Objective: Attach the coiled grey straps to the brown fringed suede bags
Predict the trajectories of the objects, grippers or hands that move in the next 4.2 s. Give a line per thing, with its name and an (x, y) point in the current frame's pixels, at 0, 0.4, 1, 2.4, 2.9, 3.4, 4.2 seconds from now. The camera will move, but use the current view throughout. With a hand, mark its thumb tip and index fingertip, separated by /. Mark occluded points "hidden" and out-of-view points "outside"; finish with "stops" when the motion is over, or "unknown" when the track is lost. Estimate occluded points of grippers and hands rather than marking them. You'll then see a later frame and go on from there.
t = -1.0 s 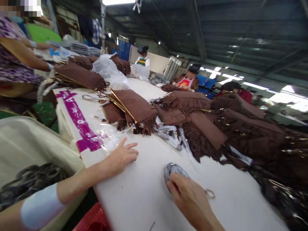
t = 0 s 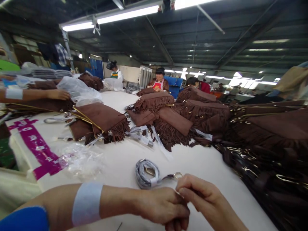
coiled grey strap with gold clasps: (147, 173) (142, 165) (145, 166) hidden hidden outside outside
brown fringed suede bag: hidden hidden hidden (154, 101) (166, 122) (189, 161) (176, 155)
left hand: (183, 212)/(181, 224) (170, 171)/(170, 173) (174, 168)/(175, 170) (149, 105)/(148, 107) unknown
right hand: (180, 185)/(181, 196) (197, 174)/(193, 176) (185, 176)/(186, 183) unknown

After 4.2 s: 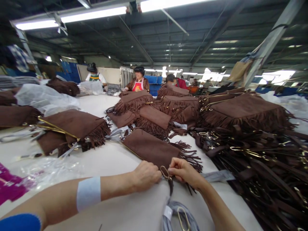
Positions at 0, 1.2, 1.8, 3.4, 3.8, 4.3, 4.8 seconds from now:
coiled grey strap with gold clasps: (179, 218) (172, 217) (176, 224) (178, 199) (178, 202) (179, 206) (181, 223)
brown fringed suede bag: (154, 149) (159, 151) (152, 147) (152, 145) (144, 144) (151, 147) (149, 151)
left hand: (158, 178)/(155, 177) (148, 145)/(147, 147) (157, 161)/(162, 159) unknown
right hand: (166, 169)/(171, 170) (166, 193)/(153, 170) (168, 183)/(167, 158) (164, 172)/(163, 159) (154, 169)/(156, 155) (168, 164)/(170, 166) (171, 164)/(169, 169)

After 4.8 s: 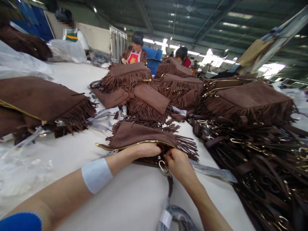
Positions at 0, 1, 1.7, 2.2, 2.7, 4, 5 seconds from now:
coiled grey strap with gold clasps: (175, 220) (172, 207) (169, 196) stops
left hand: (158, 151)/(166, 151) (161, 149)/(160, 152) (170, 145)/(167, 146) (169, 146)/(167, 148) (171, 146)/(167, 148) (171, 146)/(168, 148) (170, 149)/(167, 150)
right hand: (167, 155)/(165, 160) (166, 149)/(166, 150) (171, 146)/(168, 148) (173, 145)/(170, 148) (171, 146)/(169, 146) (174, 146)/(172, 146) (170, 149)/(169, 154)

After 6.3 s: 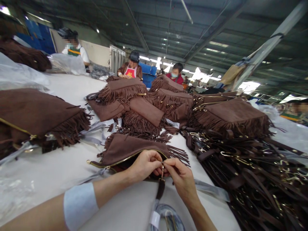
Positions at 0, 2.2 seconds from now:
brown fringed suede bag: (135, 151) (135, 169)
left hand: (163, 164)/(163, 164) (98, 178)/(102, 177)
right hand: (165, 164)/(163, 168) (132, 199)/(129, 193)

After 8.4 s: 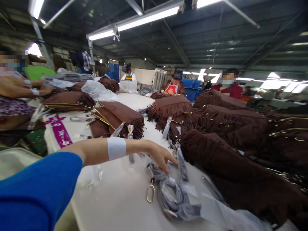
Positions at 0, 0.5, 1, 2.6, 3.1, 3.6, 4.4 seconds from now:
coiled grey strap with gold clasps: (173, 197) (173, 197) (173, 197) (173, 197) (173, 197) (172, 199) (176, 211)
left hand: (166, 173)/(178, 167) (90, 162)/(104, 156) (101, 177)/(109, 164) (145, 212)/outside outside (154, 186)/(154, 190) (173, 177)/(178, 184)

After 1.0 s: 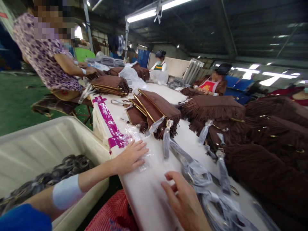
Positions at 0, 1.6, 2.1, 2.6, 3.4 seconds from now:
coiled grey strap with gold clasps: (221, 212) (221, 212) (221, 212) (220, 211) outside
left hand: (143, 161)/(149, 151) (214, 220)/outside outside (203, 191)/(201, 194) (274, 205)/(260, 208)

